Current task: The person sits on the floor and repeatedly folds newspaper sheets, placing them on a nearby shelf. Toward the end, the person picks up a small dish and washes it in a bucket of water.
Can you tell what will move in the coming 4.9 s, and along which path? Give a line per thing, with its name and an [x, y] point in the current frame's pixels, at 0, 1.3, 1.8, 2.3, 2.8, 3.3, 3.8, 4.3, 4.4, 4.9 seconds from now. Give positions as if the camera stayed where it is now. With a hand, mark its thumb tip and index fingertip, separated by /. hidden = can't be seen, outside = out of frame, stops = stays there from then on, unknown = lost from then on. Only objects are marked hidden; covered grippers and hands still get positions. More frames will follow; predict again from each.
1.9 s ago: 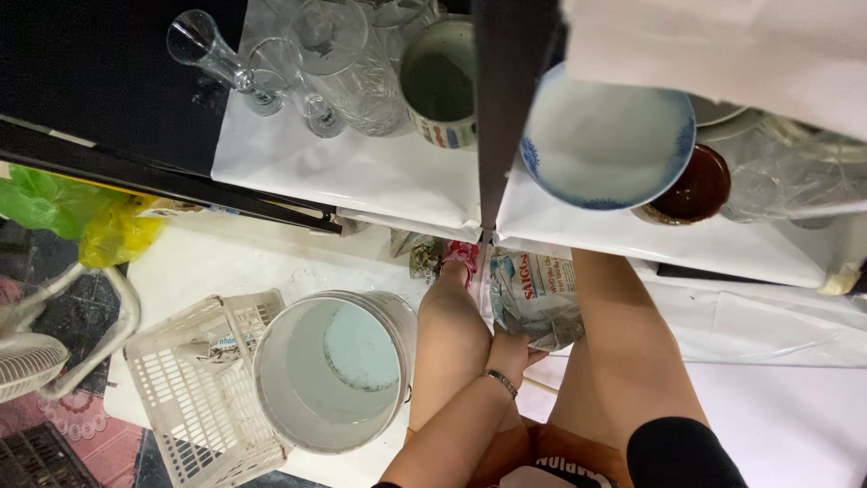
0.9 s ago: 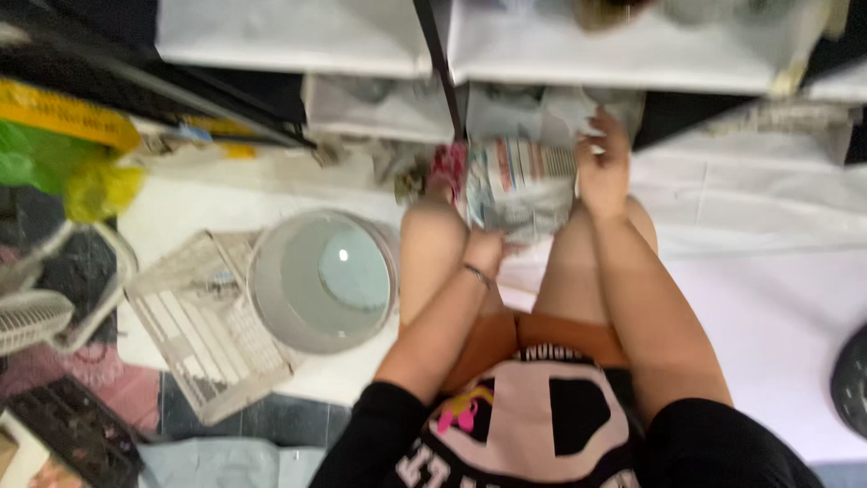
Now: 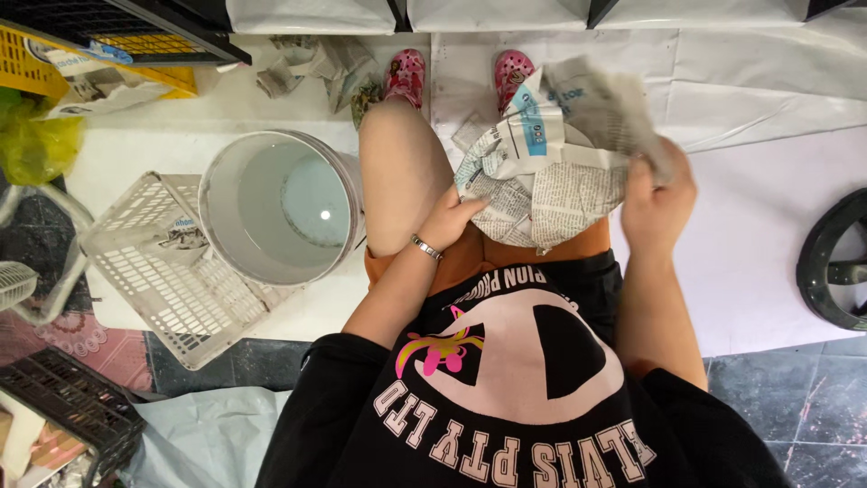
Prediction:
printed newspaper sheet: [555, 156] [602, 170] [612, 155] [552, 174] [564, 146] [540, 139] stops
white bowl with dark rim: hidden [564, 182] [564, 177] [657, 107] outside outside stops
left hand: [485, 202]/[488, 180] [487, 189]/[493, 177] [471, 176]/[481, 182] [487, 183]/[493, 189] [499, 218]/[512, 207] [493, 215]/[506, 212] [498, 215]/[500, 211] [502, 211]/[505, 207] stops
right hand: [640, 157]/[645, 133] [576, 206]/[594, 183] [590, 181]/[613, 155] [675, 158]/[685, 133] outside outside outside outside outside outside

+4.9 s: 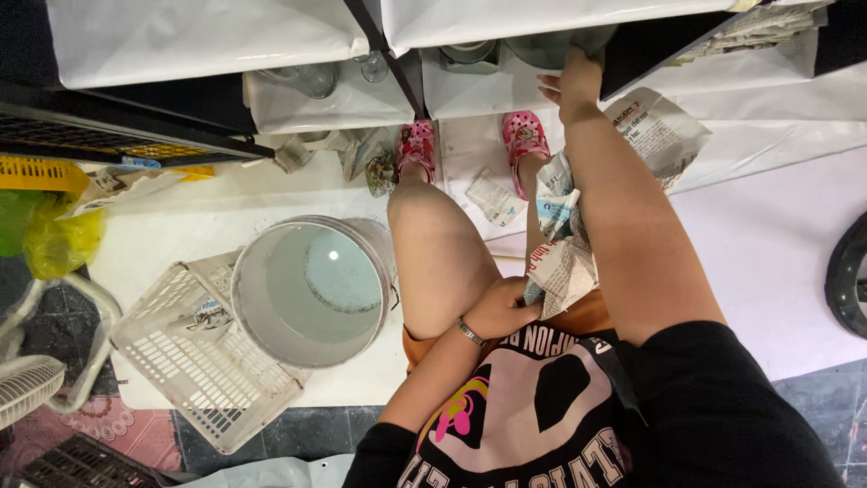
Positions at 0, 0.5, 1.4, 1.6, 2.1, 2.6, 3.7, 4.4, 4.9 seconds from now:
printed newspaper sheet: [564, 233] [562, 235] [608, 219] [598, 246] [583, 265] [547, 269] [540, 256] [556, 246] [549, 259]
left hand: [542, 308]/[541, 297] [542, 309]/[542, 301] [506, 267]/[514, 266] [496, 272]/[480, 241] [541, 274]/[573, 257] [429, 307]/[439, 289] [559, 319]/[559, 259] [583, 322]/[580, 270] [453, 280]/[494, 269]
right hand: [572, 49]/[562, 53] [568, 75]/[590, 61] [619, 222]/[658, 178] [567, 325]/[562, 270] [555, 358]/[537, 320] [613, 298]/[610, 270] [593, 350]/[570, 312] [611, 381]/[593, 313] [636, 327]/[621, 315]

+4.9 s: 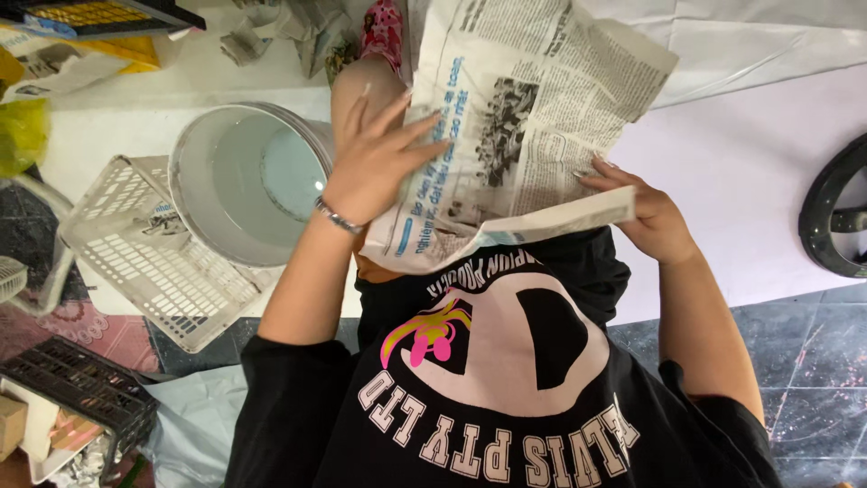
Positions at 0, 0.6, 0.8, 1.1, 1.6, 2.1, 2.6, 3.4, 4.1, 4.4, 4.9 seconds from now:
printed newspaper sheet: [515, 136] [511, 151] [502, 163] [480, 180] [459, 179] [466, 144] [468, 126] [480, 117] [482, 129] [487, 127] [497, 132]
left hand: [408, 159]/[451, 144] [417, 207]/[425, 194] [410, 223]/[420, 210] [413, 233]/[427, 202] [397, 225]/[406, 210] [380, 185]/[383, 186] [497, 195]/[484, 133] [435, 163]/[400, 116] [442, 175]/[402, 118] [449, 182]/[419, 119] [419, 148]/[368, 99]
right hand: [605, 214]/[590, 200] [619, 208]/[615, 198] [613, 222]/[611, 209] [591, 234]/[594, 220] [567, 231]/[574, 214] [566, 152]/[575, 125] [570, 135]/[582, 105] [582, 191]/[627, 131] [605, 185]/[612, 146] [515, 206]/[513, 171] [523, 195]/[544, 143]

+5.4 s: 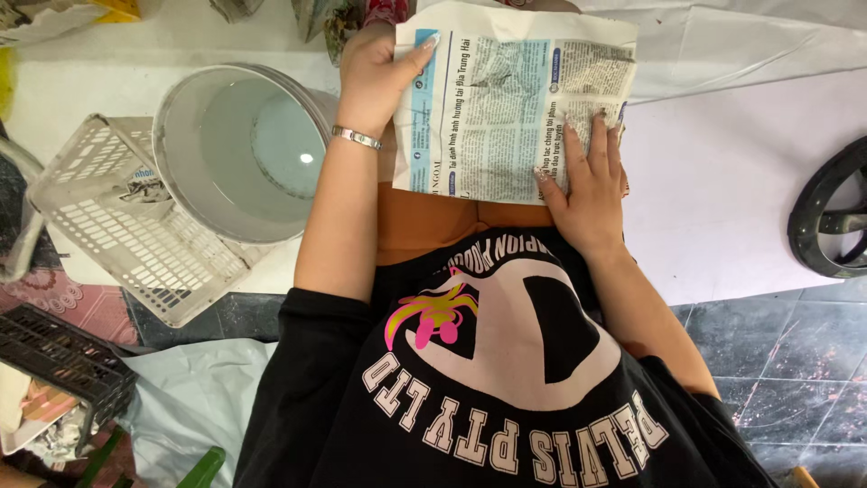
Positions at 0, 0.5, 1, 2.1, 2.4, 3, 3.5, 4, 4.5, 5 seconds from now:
printed newspaper sheet: [512, 106] [515, 107] [500, 120] [495, 108] [503, 130] [527, 118] [544, 143] [548, 154] [547, 138] [543, 133]
left hand: [430, 50]/[424, 49] [429, 37]/[410, 61] [403, 82]/[387, 117] [435, 159]/[367, 99] [425, 136]/[363, 70] [443, 182]/[422, 146] [406, 182]/[409, 148] [479, 184]/[499, 181] [484, 176]/[486, 171] [486, 144]/[457, 99]
right hand: [540, 178]/[570, 126] [541, 181]/[577, 132] [529, 153]/[557, 98] [594, 129]/[602, 94] [590, 144]/[626, 102] [549, 200]/[540, 161] [594, 230]/[579, 207] [605, 230]/[589, 216] [616, 148]/[615, 155] [611, 135]/[619, 142]

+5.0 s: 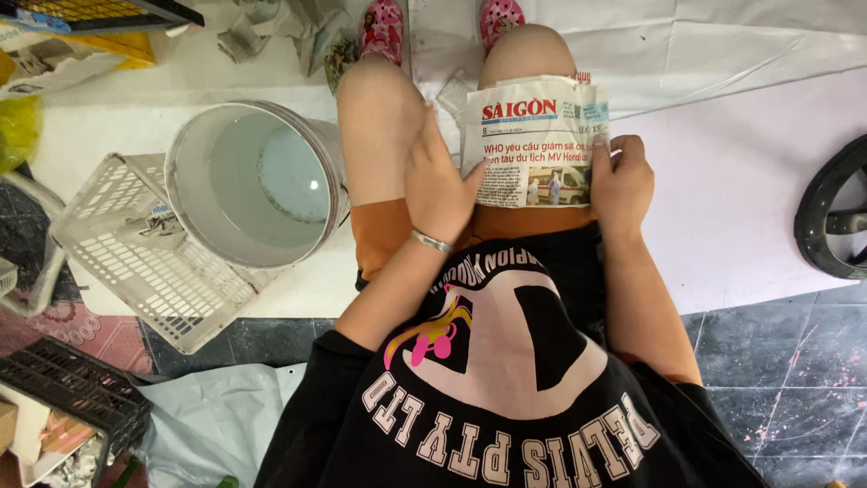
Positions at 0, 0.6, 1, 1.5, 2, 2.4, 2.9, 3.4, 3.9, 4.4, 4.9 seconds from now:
printed newspaper sheet: [534, 144] [528, 135] [546, 134] [592, 76] [546, 169] [546, 154] [535, 143] [537, 141] [534, 144] [542, 134] [546, 133]
left hand: [479, 157]/[448, 117] [567, 184]/[544, 113] [569, 181]/[545, 107] [537, 182]/[482, 104] [493, 206]/[520, 196] [497, 194]/[505, 191] [492, 153]/[492, 137] [483, 144]/[465, 114] [567, 158]/[571, 107] [554, 146]/[518, 72] [525, 119]/[478, 76]
right hand: [601, 142]/[610, 148] [596, 138]/[598, 112] [599, 130]/[597, 115] [610, 190]/[596, 174] [613, 210]/[605, 169] [584, 195]/[578, 183] [584, 134]/[595, 146] [574, 148]/[594, 153] [580, 148]/[581, 118] [582, 137]/[595, 98] [594, 138]/[600, 115]

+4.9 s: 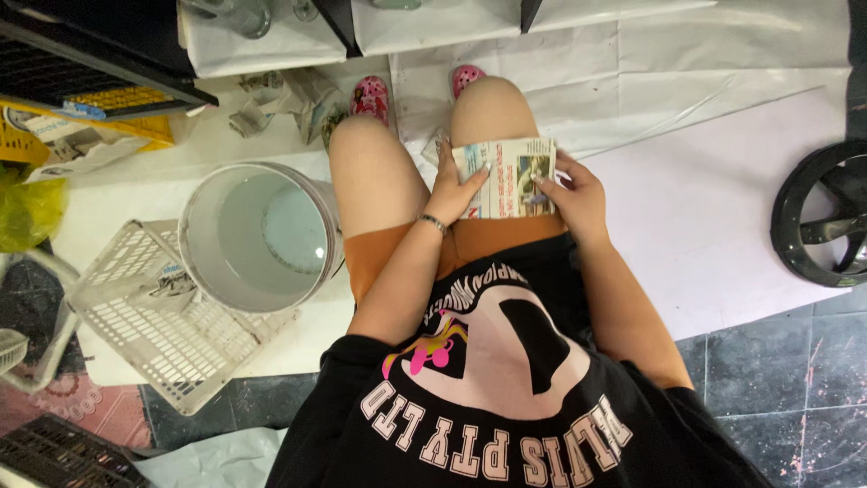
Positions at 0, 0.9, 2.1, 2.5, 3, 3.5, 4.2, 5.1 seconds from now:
printed newspaper sheet: [504, 179] outside hidden hidden hidden hidden hidden hidden
left hand: [486, 169]/[444, 137] [476, 164]/[459, 154] [477, 165]/[461, 149] [478, 164]/[459, 149] [479, 171]/[459, 158] [422, 161]/[416, 134] [464, 170]/[458, 140] [460, 175]/[456, 140]
right hand: [543, 179]/[547, 160] outside [531, 50]/[534, 70] [423, 40]/[435, 34] [414, 119]/[426, 115] [406, 93]/[409, 86] [419, 100]/[421, 93] outside

